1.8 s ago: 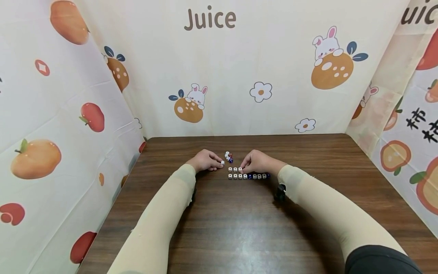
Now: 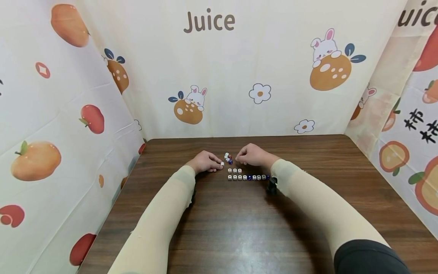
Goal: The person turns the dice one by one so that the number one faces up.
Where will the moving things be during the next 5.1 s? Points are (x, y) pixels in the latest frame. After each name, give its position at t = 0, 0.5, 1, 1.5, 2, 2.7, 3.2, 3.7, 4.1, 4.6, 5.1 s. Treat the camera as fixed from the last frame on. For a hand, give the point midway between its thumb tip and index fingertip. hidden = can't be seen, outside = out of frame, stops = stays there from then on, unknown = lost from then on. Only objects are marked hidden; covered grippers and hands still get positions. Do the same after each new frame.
blue die: (231, 162) (231, 162) (230, 162) (231, 163) (232, 163) (231, 162) (231, 162) (233, 161) (239, 161) (244, 164) (245, 169)
right hand: (237, 161) (232, 161) (231, 162) (233, 164) (237, 163) (233, 163) (232, 166) (233, 165) (240, 164) (246, 169) (246, 173)

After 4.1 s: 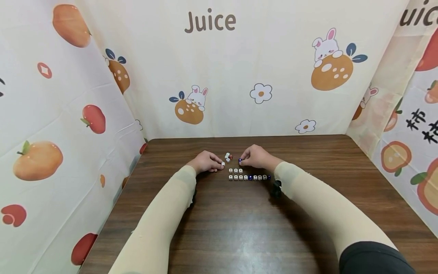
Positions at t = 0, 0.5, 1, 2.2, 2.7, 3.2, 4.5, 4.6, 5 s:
blue die: (240, 161) (245, 164) (246, 169) stops
right hand: (241, 164) (247, 169) (247, 173) (247, 174) (247, 174) (247, 174) (247, 173) (247, 172) (242, 162)

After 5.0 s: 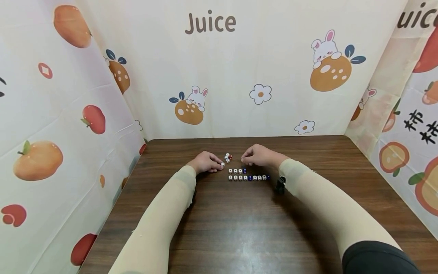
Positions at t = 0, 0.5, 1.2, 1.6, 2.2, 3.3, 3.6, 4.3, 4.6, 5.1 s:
white die: (228, 160) (228, 160) (229, 161) (230, 162) (232, 163) (233, 161) (239, 161) (249, 163) (251, 166) (251, 170)
right hand: (242, 162) (230, 161) (231, 162) (232, 163) (235, 163) (234, 165) (240, 164) (251, 167) (252, 170) (252, 173)

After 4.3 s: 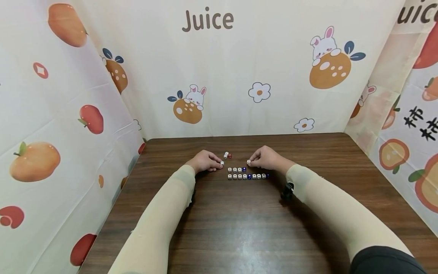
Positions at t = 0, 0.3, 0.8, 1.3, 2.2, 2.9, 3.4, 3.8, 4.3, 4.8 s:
right hand: (250, 166) (251, 168) (252, 172) (252, 173) (252, 173) (250, 166) (239, 158) (233, 154) (231, 156) (232, 159)

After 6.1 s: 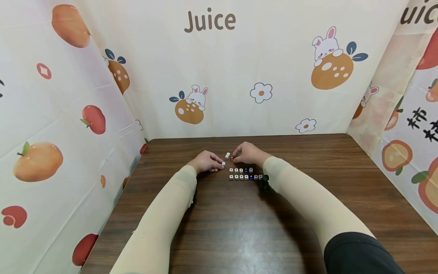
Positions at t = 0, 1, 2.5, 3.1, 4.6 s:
red die: (232, 158) (231, 159) (255, 163) (256, 168) (256, 170)
right hand: (233, 160) (231, 163) (256, 166) (258, 171) (258, 174)

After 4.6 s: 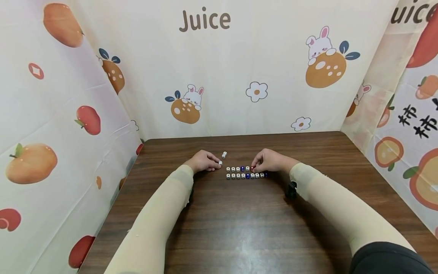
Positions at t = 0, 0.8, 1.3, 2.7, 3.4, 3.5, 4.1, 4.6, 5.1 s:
right hand: (255, 172) (255, 171) (249, 162) (226, 154) (228, 157) (229, 158) (229, 156) (233, 157) (233, 155)

